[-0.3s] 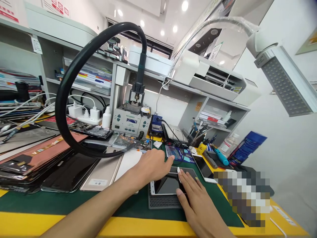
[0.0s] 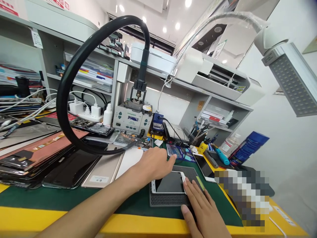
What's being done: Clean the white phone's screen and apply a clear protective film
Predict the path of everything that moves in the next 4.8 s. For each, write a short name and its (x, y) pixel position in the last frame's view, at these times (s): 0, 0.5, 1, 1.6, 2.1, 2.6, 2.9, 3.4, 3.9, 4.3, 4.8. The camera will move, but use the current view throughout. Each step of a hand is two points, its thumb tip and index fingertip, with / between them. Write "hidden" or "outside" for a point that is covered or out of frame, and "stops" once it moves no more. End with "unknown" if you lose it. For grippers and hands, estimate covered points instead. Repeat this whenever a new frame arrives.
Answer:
white cleaning wipe: (183, 178) (174, 187) (187, 185) (179, 169) (171, 175) (163, 182) (158, 186) (182, 185) (205, 173) (203, 176) (202, 174)
left hand: (176, 155)/(164, 166) (176, 155)/(164, 167) (176, 154)/(164, 166) (175, 148)/(164, 163) (174, 145)/(164, 162) (171, 143)/(161, 156) (172, 144)/(163, 157) (175, 146)/(164, 160) (165, 125)/(161, 142) (154, 116)/(154, 131) (140, 127)/(140, 132)
right hand: (184, 206)/(181, 181) (168, 213)/(166, 187) (186, 209)/(182, 187) (177, 188)/(177, 170) (152, 191)/(155, 170) (144, 205)/(146, 179) (152, 215)/(150, 188) (183, 209)/(179, 187) (214, 166)/(209, 163) (210, 166)/(204, 166) (203, 146)/(210, 162)

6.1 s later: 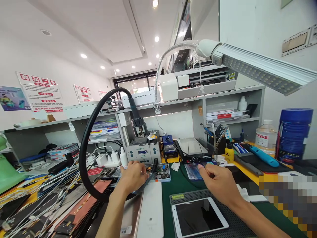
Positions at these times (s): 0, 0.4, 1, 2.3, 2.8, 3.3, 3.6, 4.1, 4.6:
clear protective film: (145, 178) (174, 173) (182, 176) (183, 175) (186, 177) (188, 175) (192, 176) (188, 173) (183, 169)
clear film backing sheet: hidden hidden hidden hidden hidden (174, 170) (173, 168) (175, 170) (139, 159)
left hand: (147, 174)/(145, 176) (166, 157)/(167, 160) (177, 164)/(175, 169) (179, 165)/(179, 169) (189, 178)/(185, 167) (178, 171)/(183, 167) (168, 164)/(179, 163) (168, 161)/(174, 159) (133, 146)/(139, 146)
right hand: (199, 166)/(216, 181) (190, 171)/(188, 180) (190, 170)/(193, 177) (191, 172)/(189, 187) (190, 174)/(186, 183) (193, 167)/(190, 177) (196, 163)/(193, 172) (193, 165)/(191, 173) (187, 165)/(185, 171)

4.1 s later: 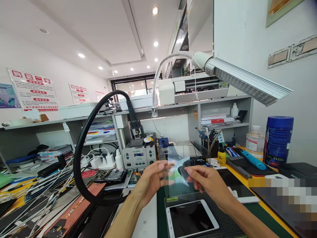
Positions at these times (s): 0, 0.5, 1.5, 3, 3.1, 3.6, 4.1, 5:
clear protective film: (182, 175) (177, 171) (176, 175) (194, 200) (194, 200) (194, 200) (194, 196) (192, 197)
clear film backing sheet: (169, 172) (135, 161) hidden hidden hidden hidden hidden hidden
left hand: (163, 163)/(169, 162) (129, 148)/(135, 148) (175, 191)/(171, 169) (187, 223)/(183, 193) (188, 224)/(184, 193) (191, 224)/(184, 189) (191, 219)/(184, 186) (189, 216)/(186, 189)
right hand: (187, 168)/(185, 175) (181, 168)/(179, 173) (183, 169)/(177, 165) (211, 218)/(191, 187) (212, 220)/(192, 186) (211, 218)/(192, 183) (205, 213)/(190, 181) (205, 206)/(190, 183)

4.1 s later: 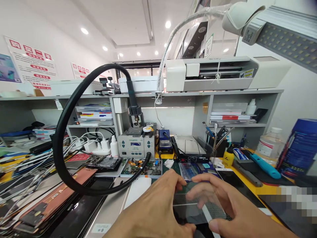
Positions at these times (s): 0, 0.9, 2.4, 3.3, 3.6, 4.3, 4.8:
clear protective film: (197, 204) (193, 203) (188, 205) (189, 208) (189, 207) (191, 210) (190, 213)
left hand: (191, 233)/(185, 189) (187, 226)/(186, 192) (162, 219)/(167, 185) (161, 227)/(165, 189) (161, 226)/(165, 188) (161, 221)/(166, 193) (162, 202)/(164, 197)
right hand: (210, 229)/(192, 183) (209, 216)/(192, 186) (210, 211)/(198, 187) (203, 190)/(196, 182) (203, 185)/(198, 185) (204, 188)/(202, 190) (201, 189)/(200, 192)

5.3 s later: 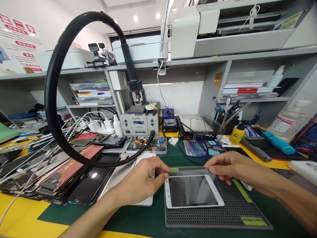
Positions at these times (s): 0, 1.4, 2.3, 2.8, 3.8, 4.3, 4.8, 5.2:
clear protective film: (193, 184) (194, 188) stops
left hand: (168, 174)/(170, 176) (169, 181)/(170, 177) (169, 181)/(169, 177) (170, 182)/(170, 179) (173, 186)/(168, 178) (173, 188)/(170, 178) stops
right hand: (207, 166)/(205, 170) (209, 174)/(207, 175) (209, 176)/(206, 176) (209, 176)/(207, 177) (208, 176)/(208, 178) (204, 176)/(206, 178) unknown

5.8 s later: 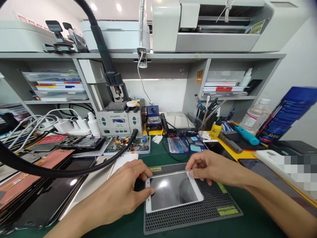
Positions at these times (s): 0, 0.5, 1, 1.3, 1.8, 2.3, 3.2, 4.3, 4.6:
left hand: (153, 186)/(150, 182) (153, 186)/(150, 182) (153, 186)/(150, 182) (152, 187)/(149, 183) (153, 187)/(150, 179) (152, 189)/(150, 179) (147, 186)/(148, 180) (145, 174)/(145, 180) (146, 172)/(145, 179)
right hand: (188, 174)/(188, 173) (188, 174)/(189, 174) (188, 174)/(189, 174) (188, 174)/(189, 175) (187, 173)/(188, 174) (187, 173)/(188, 173) (189, 171)/(189, 173) (189, 158)/(191, 163) (201, 136)/(208, 148)

